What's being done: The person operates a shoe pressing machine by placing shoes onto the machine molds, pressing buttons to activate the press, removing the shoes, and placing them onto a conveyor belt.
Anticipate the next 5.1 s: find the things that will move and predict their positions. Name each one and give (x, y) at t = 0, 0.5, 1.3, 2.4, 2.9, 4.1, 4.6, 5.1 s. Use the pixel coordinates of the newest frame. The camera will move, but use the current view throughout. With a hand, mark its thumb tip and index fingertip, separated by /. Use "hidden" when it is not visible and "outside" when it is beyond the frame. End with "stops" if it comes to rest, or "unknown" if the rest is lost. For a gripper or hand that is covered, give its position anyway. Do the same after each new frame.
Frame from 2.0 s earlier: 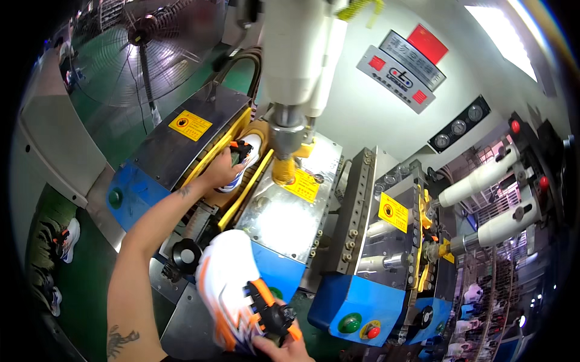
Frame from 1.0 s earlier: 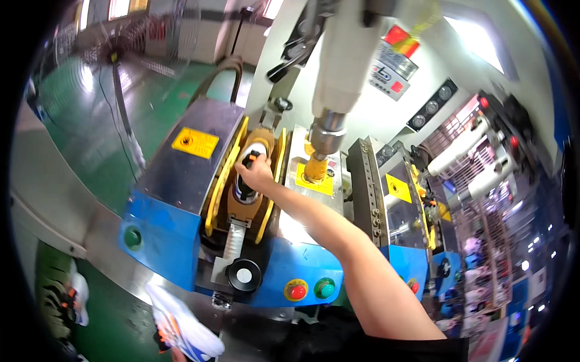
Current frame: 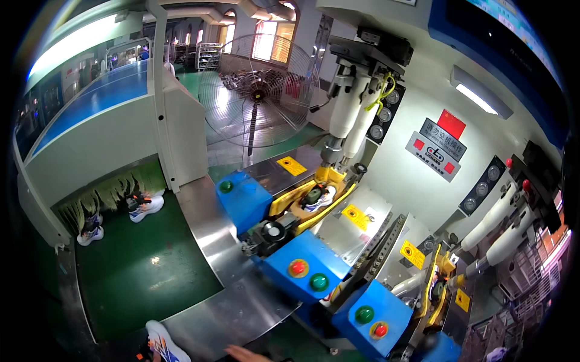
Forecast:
white sneaker with orange and blue trim: (163, 345) (130, 340) stops
white sneaker with orange and blue trim: (91, 234) (91, 234) (138, 305) (430, 353) (437, 351) (422, 286) (422, 286) hidden
white sneaker with orange and blue trim: hidden hidden hidden (438, 289) (441, 294) (286, 341) (246, 347) (179, 328)
left hand: (157, 351)/(157, 346) (130, 328)/(119, 320) (114, 307)/(109, 301) (422, 304)/(409, 284) (429, 294)/(426, 288) (263, 340)/(258, 334) (227, 352)/(223, 344) (198, 348)/(176, 337)
right hand: outside/(232, 351) (160, 318)/(163, 306) (143, 305)/(151, 295) outside outside/(439, 357) (370, 296)/(382, 279) (263, 344)/(262, 334) (245, 355)/(243, 338)

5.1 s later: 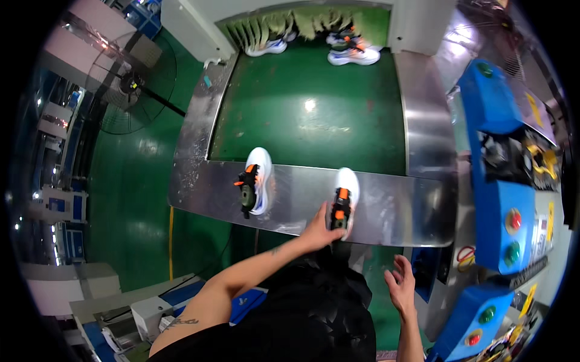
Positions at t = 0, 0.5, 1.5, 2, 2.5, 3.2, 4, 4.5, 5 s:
white sneaker with orange and blue trim: (255, 182) (270, 170) outside outside hidden hidden hidden hidden hidden
white sneaker with orange and blue trim: hidden hidden hidden hidden hidden hidden hidden (553, 135) (451, 30)
white sneaker with orange and blue trim: (343, 203) (338, 179) (153, 355) outside hidden hidden hidden hidden hidden
white sneaker with orange and blue trim: (353, 54) (353, 54) (353, 54) (353, 54) (353, 54) (312, 129) (496, 250) (541, 205) (550, 152)
left hand: (339, 231)/(321, 202) (270, 184)/(267, 172) outside (250, 318)/(271, 324) (239, 124)/(235, 118) (245, 104)/(243, 109) (491, 179)/(489, 147) (546, 139)/(542, 127) (398, 25)/(392, 29)
right hand: (383, 277)/(398, 256) (332, 204)/(350, 193) (152, 350)/(147, 352) (278, 336)/(288, 336) (296, 66)/(297, 45) (301, 120)/(325, 100) (490, 289)/(501, 267) (534, 244)/(537, 238) (556, 142)/(556, 151)

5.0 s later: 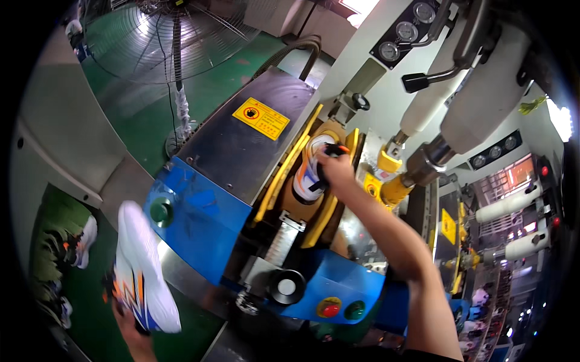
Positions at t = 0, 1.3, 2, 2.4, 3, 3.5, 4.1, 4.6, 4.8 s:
white sneaker with orange and blue trim: (142, 270) outside outside stops
white sneaker with orange and blue trim: hidden hidden hidden hidden hidden (440, 298) (421, 257) (397, 356) outside
white sneaker with orange and blue trim: (316, 167) (345, 198) hidden hidden hidden hidden hidden hidden hidden
white sneaker with orange and blue trim: (62, 312) (62, 312) (62, 312) (71, 327) outside outside (426, 332) (438, 274) (427, 251)
left hand: (126, 309)/(120, 287) outside outside outside outside outside/(343, 361) (415, 256)/(412, 238) outside/(362, 359) outside
right hand: (318, 153)/(324, 155) outside outside/(120, 347) (75, 329)/(69, 315) outside outside (420, 351)/(421, 343) (439, 261)/(434, 261) (416, 252)/(424, 250)

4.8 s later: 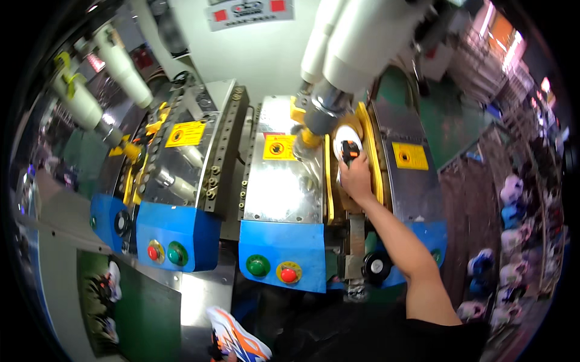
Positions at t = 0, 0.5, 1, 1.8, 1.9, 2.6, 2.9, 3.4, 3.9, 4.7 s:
white sneaker with orange and blue trim: (237, 337) (256, 316) (231, 322) (197, 345) (197, 345) outside hidden hidden hidden hidden
white sneaker with orange and blue trim: (348, 152) (361, 168) (355, 180) hidden hidden hidden hidden hidden hidden hidden
white sneaker with orange and blue trim: (111, 281) (111, 281) (111, 281) (111, 281) (111, 281) (111, 281) (111, 281) (111, 281) (111, 281) (141, 337)
left hand: (237, 352)/(236, 346) (240, 331)/(239, 324) (224, 333)/(221, 324) outside outside outside unknown
right hand: (345, 160)/(362, 153) (354, 166)/(368, 153) (226, 268)/(221, 254) (227, 355)/(213, 334) (226, 356)/(211, 336) outside unknown

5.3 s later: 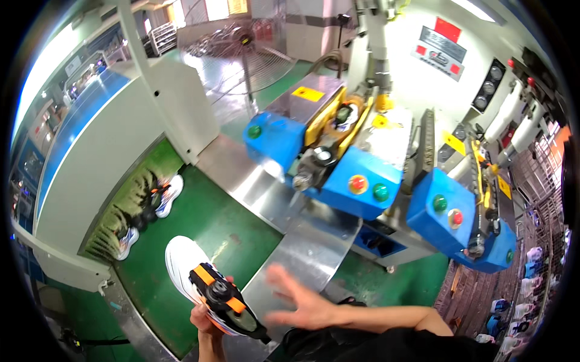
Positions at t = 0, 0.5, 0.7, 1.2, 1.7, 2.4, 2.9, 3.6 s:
white sneaker with orange and blue trim: (344, 117) (344, 117) (338, 117) (282, 123) (233, 218) (277, 228) (242, 337) (213, 350)
white sneaker with orange and blue trim: (210, 288) (365, 216) (362, 172) (336, 135) (341, 119) (342, 112) (342, 112) hidden
left hand: (205, 306)/(217, 270) (324, 169)/(311, 154) (338, 118)/(325, 111) (258, 135)/(260, 130) (207, 228)/(211, 224) (257, 256)/(261, 241) (233, 345)/(230, 339) (174, 316)/(161, 318)
right hand: (268, 319)/(272, 268) (377, 248)/(376, 231) (369, 226)/(374, 203) (350, 135)/(344, 140) (335, 115)/(355, 112) (358, 227)/(364, 197) (338, 310)/(326, 296) (147, 269)/(136, 255)

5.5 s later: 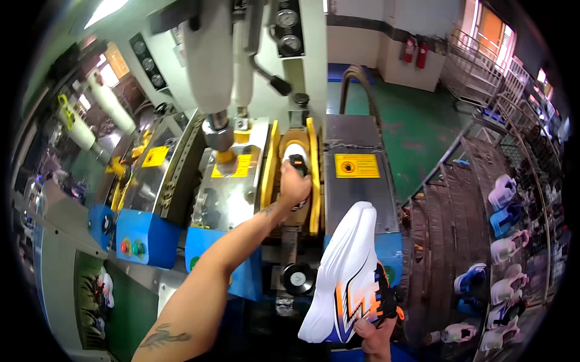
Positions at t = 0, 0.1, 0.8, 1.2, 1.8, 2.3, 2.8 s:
white sneaker with orange and blue trim: (295, 172) (303, 173) (198, 340) (199, 342) (200, 318) (180, 349) (177, 341)
white sneaker with orange and blue trim: (352, 276) (362, 275) (314, 170) (306, 178) (289, 179) hidden hidden
left hand: (315, 177)/(297, 167) (312, 175)/(296, 163) (189, 352)/(195, 345) (184, 353)/(193, 352) (187, 322)/(192, 317) (181, 354)/(173, 349) outside
right hand: (364, 320)/(381, 285) (368, 318)/(384, 285) (307, 177)/(328, 164) (298, 171)/(317, 150) (190, 260)/(188, 239) (193, 347)/(188, 342) (192, 353)/(187, 331)

